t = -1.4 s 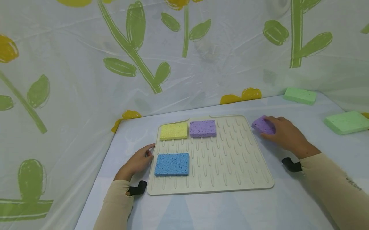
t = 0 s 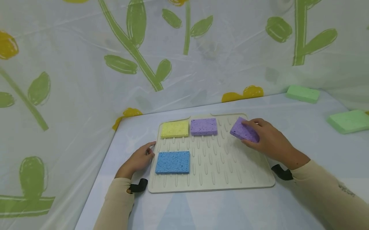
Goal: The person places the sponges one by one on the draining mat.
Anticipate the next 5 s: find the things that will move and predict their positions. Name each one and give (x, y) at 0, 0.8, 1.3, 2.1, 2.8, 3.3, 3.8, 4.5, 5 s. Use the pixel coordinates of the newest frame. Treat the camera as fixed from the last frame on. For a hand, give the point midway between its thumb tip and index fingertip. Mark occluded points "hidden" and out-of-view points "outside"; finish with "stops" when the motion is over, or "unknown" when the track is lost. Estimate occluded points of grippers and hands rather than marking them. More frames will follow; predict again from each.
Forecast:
purple sponge: (245, 131) (226, 145) (212, 154) (210, 159) (211, 161) stops
right hand: (243, 133) (222, 148) (207, 157) (204, 163) (205, 166) (205, 165) (211, 146) (257, 125) (287, 119)

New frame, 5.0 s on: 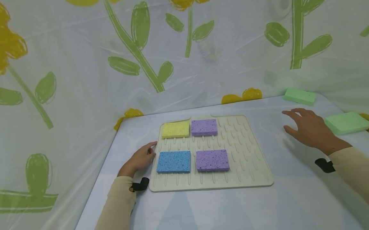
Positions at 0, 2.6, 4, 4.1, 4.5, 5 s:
light green sponge: (347, 123) (333, 116) (286, 118) (282, 117) (266, 120) (247, 123)
right hand: (284, 120) (325, 116) (277, 118) (274, 118) (260, 122) (241, 125)

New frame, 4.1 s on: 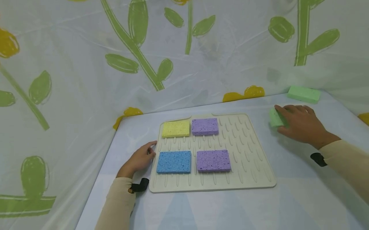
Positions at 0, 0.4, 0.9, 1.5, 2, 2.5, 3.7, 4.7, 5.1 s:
light green sponge: (286, 117) (269, 119) (249, 122) (234, 125) stops
right hand: (277, 118) (263, 122) (243, 125) (227, 126) (226, 126) (226, 126) (284, 107) (304, 103) (302, 103)

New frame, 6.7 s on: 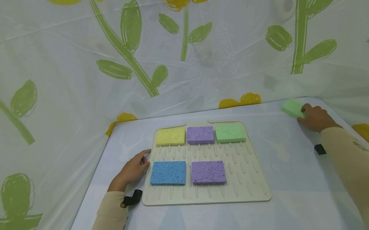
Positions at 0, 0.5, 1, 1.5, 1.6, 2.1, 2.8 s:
light green sponge: (296, 109) (293, 112) (290, 116) (284, 123) (281, 124) (269, 135) hidden
right hand: (304, 115) (302, 117) (297, 120) (289, 128) (287, 130) (275, 143) unknown

